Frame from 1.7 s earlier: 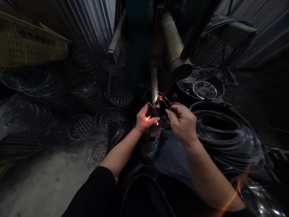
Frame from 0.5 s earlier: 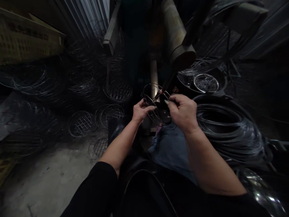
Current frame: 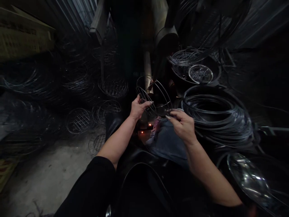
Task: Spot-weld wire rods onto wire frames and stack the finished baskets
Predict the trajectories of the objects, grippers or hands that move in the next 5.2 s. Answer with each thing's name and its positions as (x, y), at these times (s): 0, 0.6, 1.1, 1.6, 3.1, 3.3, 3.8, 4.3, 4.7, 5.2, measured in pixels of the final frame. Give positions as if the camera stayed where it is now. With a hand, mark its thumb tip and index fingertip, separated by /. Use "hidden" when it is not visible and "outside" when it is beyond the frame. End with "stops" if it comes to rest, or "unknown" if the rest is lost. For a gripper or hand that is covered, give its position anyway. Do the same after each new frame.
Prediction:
round wire basket with grid base: (154, 98) (154, 98) (150, 97) (151, 97) (148, 94) (149, 94) (152, 96) (153, 99) (146, 93) (148, 94)
left hand: (153, 103)/(147, 97) (151, 104)/(147, 99) (147, 97)/(145, 98) (148, 96)/(146, 98) (143, 91)/(145, 96) (143, 91)/(147, 97) (142, 96)/(144, 100) (152, 109)/(147, 96) (149, 105)/(141, 92) (149, 103)/(142, 91)
right hand: (169, 117)/(168, 117) (169, 118)/(166, 117) (163, 103)/(159, 104) (162, 97)/(160, 98) (154, 97)/(158, 93) (152, 93)/(158, 90) (156, 93)/(162, 87) (162, 113)/(164, 107) (157, 98)/(157, 100) (157, 94)/(157, 98)

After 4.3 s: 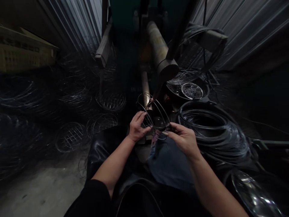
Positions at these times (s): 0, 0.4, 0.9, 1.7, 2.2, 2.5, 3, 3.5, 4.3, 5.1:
round wire basket with grid base: (154, 116) (147, 111) (148, 111) (149, 110) (152, 112) (151, 112) (150, 113) (150, 119) (150, 124) (147, 123)
left hand: (152, 126)/(147, 113) (149, 122)/(141, 109) (149, 119)/(141, 107) (150, 120)/(143, 106) (151, 119)/(144, 106) (150, 120)/(143, 106) (146, 113)/(143, 108) (143, 113)/(141, 115) (141, 117)/(140, 121) (135, 117)/(140, 123)
right hand: (164, 131)/(165, 124) (159, 116)/(158, 118) (158, 112)/(158, 116) (160, 118)/(160, 112) (160, 118)/(162, 111) (159, 118)/(161, 112) (156, 117)/(157, 112) (162, 127)/(162, 119) (168, 129)/(166, 121) (170, 125)/(168, 119)

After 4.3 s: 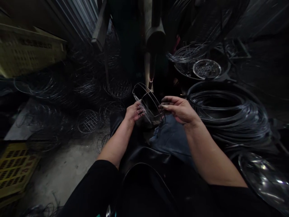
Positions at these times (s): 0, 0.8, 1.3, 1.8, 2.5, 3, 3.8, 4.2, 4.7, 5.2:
round wire basket with grid base: (149, 105) (145, 105) (143, 105) (147, 106) (145, 104) (143, 100) (147, 93) (148, 93) (148, 89) (148, 86)
left hand: (141, 100)/(141, 104) (136, 101)/(141, 106) (132, 103)/(142, 109) unknown
right hand: (162, 107)/(162, 100) (163, 103)/(164, 98) (166, 105)/(167, 101) (165, 107)/(166, 102) (156, 104)/(156, 100) (160, 109)/(160, 104) (165, 104)/(167, 100) (167, 95)/(168, 90) (152, 80)/(151, 77) (156, 81)/(155, 77)

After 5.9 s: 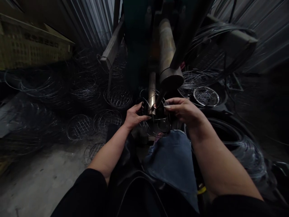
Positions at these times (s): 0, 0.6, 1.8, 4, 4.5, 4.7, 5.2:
round wire basket with grid base: (156, 112) (153, 110) (155, 114) hidden hidden (132, 120) (149, 138)

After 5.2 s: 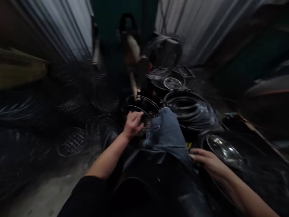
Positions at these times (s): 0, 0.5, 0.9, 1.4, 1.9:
round wire basket with grid base: (142, 115) (183, 108) (200, 112) (181, 110) (174, 94)
left hand: (144, 123)/(144, 112) (182, 115)/(174, 93) (204, 119)/(203, 96) (184, 110)/(175, 90) (179, 93)/(180, 88)
right hand: (189, 158)/(191, 158) (189, 156)/(184, 155) (205, 141)/(206, 126) (215, 139)/(211, 131) (204, 153)/(198, 150)

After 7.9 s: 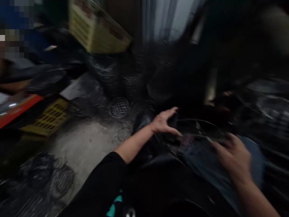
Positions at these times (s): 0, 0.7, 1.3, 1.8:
open wire ring frame: (201, 137) (196, 132) (194, 131) (188, 130)
left hand: (183, 137)/(183, 113) (184, 129)/(182, 111) (185, 125)/(181, 107) (179, 113)/(172, 105)

